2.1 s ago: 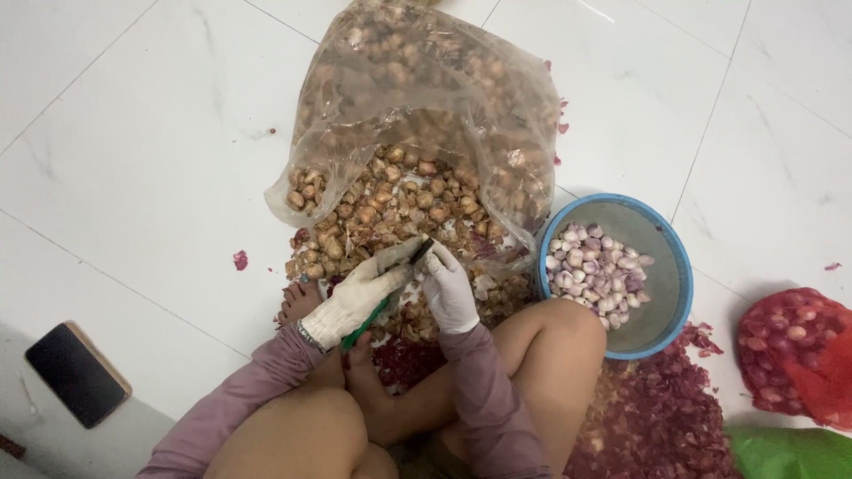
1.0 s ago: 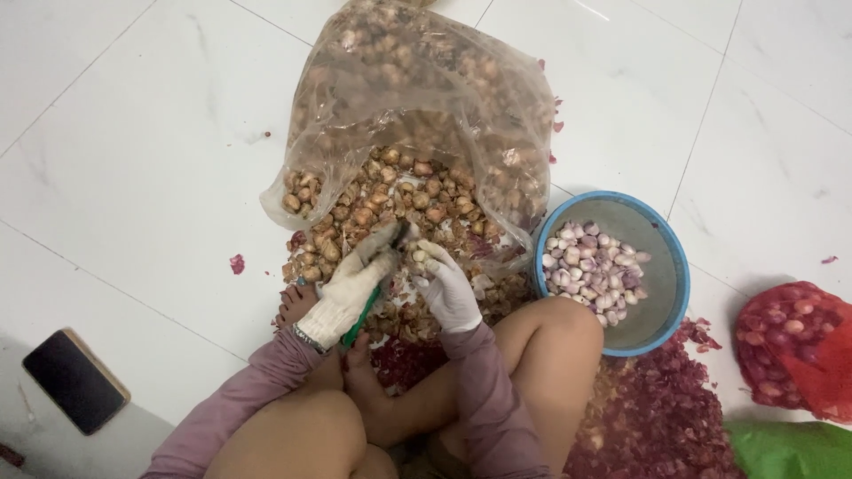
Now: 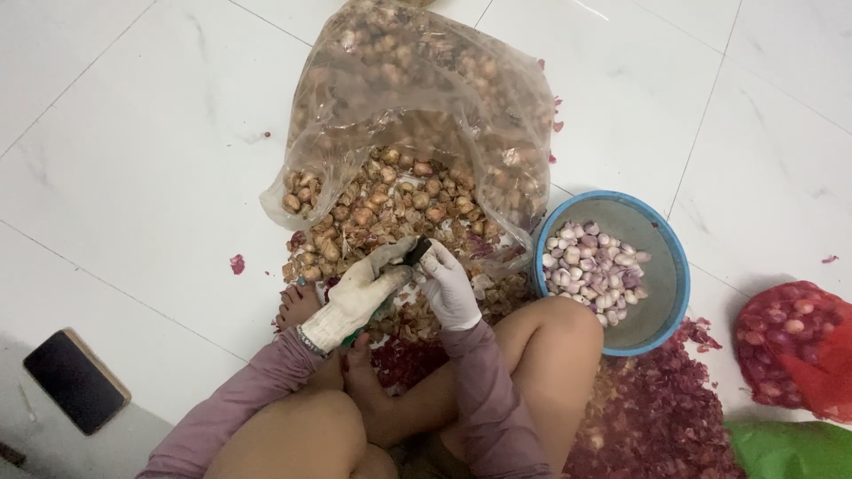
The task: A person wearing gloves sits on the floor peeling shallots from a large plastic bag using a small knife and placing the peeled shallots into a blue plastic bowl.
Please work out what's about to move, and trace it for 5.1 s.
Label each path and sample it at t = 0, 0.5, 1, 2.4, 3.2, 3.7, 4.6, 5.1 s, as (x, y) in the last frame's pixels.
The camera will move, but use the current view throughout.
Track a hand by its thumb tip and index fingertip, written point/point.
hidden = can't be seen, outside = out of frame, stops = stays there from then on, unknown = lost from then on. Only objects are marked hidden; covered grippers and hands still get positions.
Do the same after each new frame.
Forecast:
small knife with green handle: (390, 286) (372, 277) (395, 289) (372, 274) (382, 293) (358, 306) (348, 304) (336, 311)
small pale shallot: (423, 251) (433, 243) (426, 254) (442, 244) hidden hidden hidden hidden
left hand: (411, 269)/(410, 242) (382, 248)/(380, 221) (411, 287)/(422, 244) (364, 237)/(369, 258) (387, 270)/(391, 261) (384, 287)/(382, 261) (357, 288)/(369, 280) (356, 338)/(354, 301)
right hand: (422, 254)/(422, 239) (438, 249)/(432, 227) (428, 258)/(427, 240) (449, 270)/(457, 253) (448, 267)/(445, 231) (608, 302)/(616, 287) (548, 287)/(549, 269) (599, 262)/(596, 254)

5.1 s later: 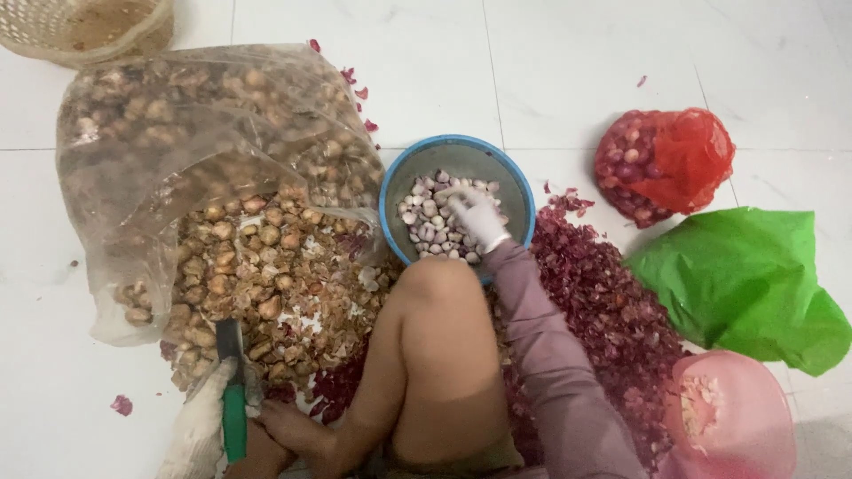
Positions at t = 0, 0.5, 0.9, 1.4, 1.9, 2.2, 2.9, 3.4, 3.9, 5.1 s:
small knife with green handle: (233, 387) (236, 389) (238, 377) (307, 347) (295, 361) (295, 346) (296, 339) (300, 333) (293, 343) (287, 337)
pale purple shallot: hidden (448, 178) (366, 260) (339, 284) (322, 300) (332, 287) (324, 289) (314, 291) (308, 293) (315, 301)
left hand: (271, 398)/(247, 367) (318, 466)/(288, 434) (249, 352)/(243, 317) (331, 337)/(323, 283) (311, 325)/(313, 295) (321, 330)/(314, 286) (313, 328)/(310, 288) (309, 323)/(304, 296) (305, 341)/(293, 285) (313, 318)/(294, 290)
right hand: (450, 201)/(445, 194) (446, 180)/(436, 163) (371, 259)/(354, 238) (334, 285)/(335, 286) (317, 314)/(325, 301) (324, 297)/(334, 296) (323, 300)/(328, 295) (310, 291)/(304, 279) (315, 292)/(309, 285) (313, 300)/(307, 290)

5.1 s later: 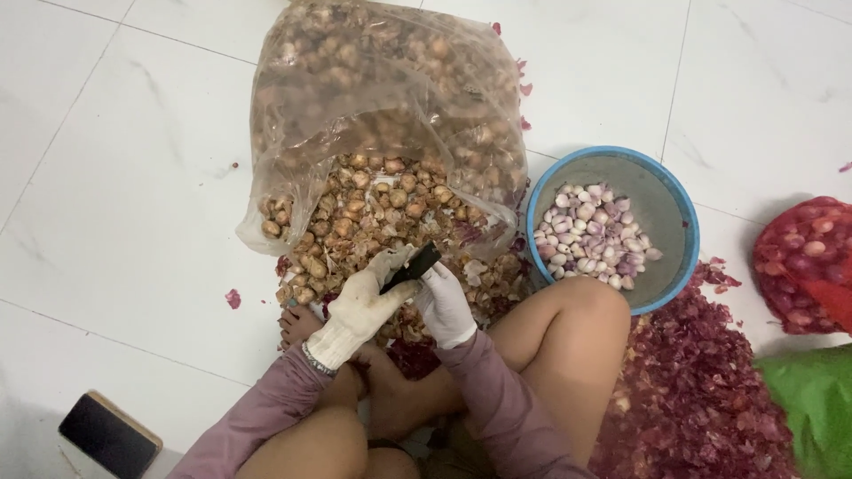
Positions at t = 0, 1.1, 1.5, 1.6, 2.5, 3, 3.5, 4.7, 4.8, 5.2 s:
small knife with green handle: (389, 289) (394, 308) (382, 297) (382, 297) (377, 296) (377, 294) (382, 295) (377, 298) (376, 298) (381, 307)
left hand: (417, 281)/(406, 250) (411, 288)/(415, 266) (386, 276)/(398, 254) (386, 274)/(397, 253) (373, 272)/(385, 255) (372, 267)/(383, 246) (379, 271)/(388, 252) (386, 270)/(389, 245) (383, 268)/(388, 242) (400, 283)/(400, 248)
right hand: (419, 265)/(415, 254) (415, 267)/(415, 256) (416, 270)/(412, 245) (419, 268)/(412, 248) (412, 271)/(406, 247) (413, 268)/(406, 247) (428, 257)/(422, 248) (415, 270)/(414, 265) (415, 269)/(419, 267) (437, 251)/(413, 250)

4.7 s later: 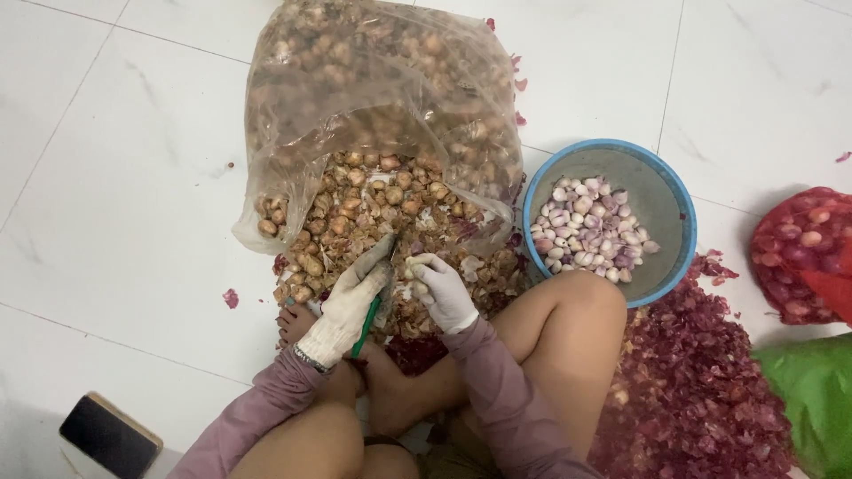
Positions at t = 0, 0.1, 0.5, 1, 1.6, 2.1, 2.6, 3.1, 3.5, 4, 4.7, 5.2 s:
pale purple shallot: (415, 267) (416, 268) (418, 265) (416, 265) (410, 262) (411, 260) (417, 261) (412, 262) (419, 259) (470, 236) hidden hidden
golden-skinned shallot: hidden hidden hidden hidden hidden hidden hidden hidden hidden hidden (391, 245) (409, 243)
left hand: (384, 266)/(387, 242) (381, 264)/(385, 239) (398, 280)/(397, 244) (408, 279)/(406, 250) (401, 281)/(407, 255) (407, 290)/(408, 254) (414, 292)/(414, 254) (395, 277)/(404, 257) (410, 287)/(402, 256) (373, 260)/(373, 239) (381, 264)/(368, 246) (391, 276)/(383, 237)
right hand: (414, 267)/(413, 261) (413, 265)/(417, 264) (435, 247)/(411, 247) (422, 265)/(413, 244) (421, 264)/(409, 242) (422, 259)/(411, 226) (425, 253)/(416, 227) (419, 265)/(410, 246) (415, 271)/(414, 243) (487, 239)/(488, 224) (385, 254)/(396, 237) (404, 259)/(405, 225)

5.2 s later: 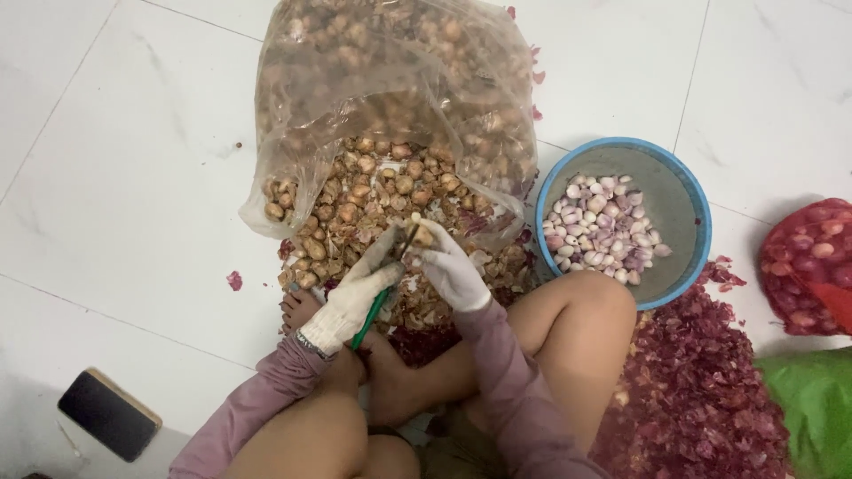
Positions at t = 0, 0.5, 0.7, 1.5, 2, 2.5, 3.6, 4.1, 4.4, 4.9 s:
small knife with green handle: (386, 285) (397, 289) (396, 288) (382, 283) (374, 286) (397, 286) (387, 283) (385, 288) (376, 293) (363, 289)
golden-skinned shallot: (421, 236) (426, 246) (426, 246) (414, 255) (410, 262) (430, 258) (424, 261) (414, 259) (405, 258) (412, 261)
left hand: (404, 268)/(396, 228) (426, 284)/(419, 235) (428, 285)/(418, 236) (388, 248)/(392, 250) (385, 250)/(385, 235) (423, 285)/(419, 245) (411, 269)/(408, 252) (400, 263)/(400, 261) (393, 259)/(395, 257) (369, 240)/(380, 239)
right hand: (415, 251)/(418, 217) (430, 253)/(428, 234) (426, 252)/(428, 241) (419, 253)/(414, 239) (420, 254)/(408, 241) (433, 252)/(416, 245) (411, 264)/(415, 259) (409, 264)/(408, 259) (407, 265)/(400, 243) (417, 261)/(400, 238)

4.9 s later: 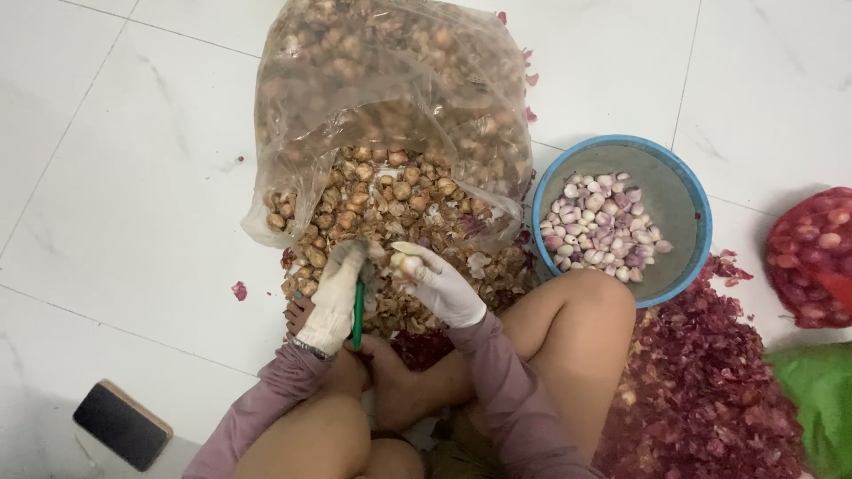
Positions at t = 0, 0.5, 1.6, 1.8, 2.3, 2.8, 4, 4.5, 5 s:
small knife with green handle: (361, 293) (375, 285) (373, 295) (372, 299) (351, 280) (376, 301) (374, 306) (363, 292) (385, 296)
golden-skinned shallot: (409, 265) (416, 260) (481, 221) hidden hidden hidden hidden hidden hidden
brown-skinned shallot: hidden hidden hidden hidden (380, 249) (404, 247) (424, 271) (431, 246) (413, 254)
left hand: (365, 245)/(376, 244) (393, 268)/(392, 240) (387, 261)/(386, 240) (386, 262)/(393, 251) (351, 254)/(345, 222) (394, 277)/(390, 235) (394, 280)/(402, 268) (367, 261)/(371, 265) (411, 278)/(401, 239)
right hand: (413, 264)/(398, 242) (425, 258)/(415, 243) (491, 234)/(492, 218) (506, 223)/(511, 207) (374, 272)/(375, 252) (409, 246)/(398, 223) (427, 280)/(412, 255) (429, 252)/(429, 230) (418, 257)/(416, 254)

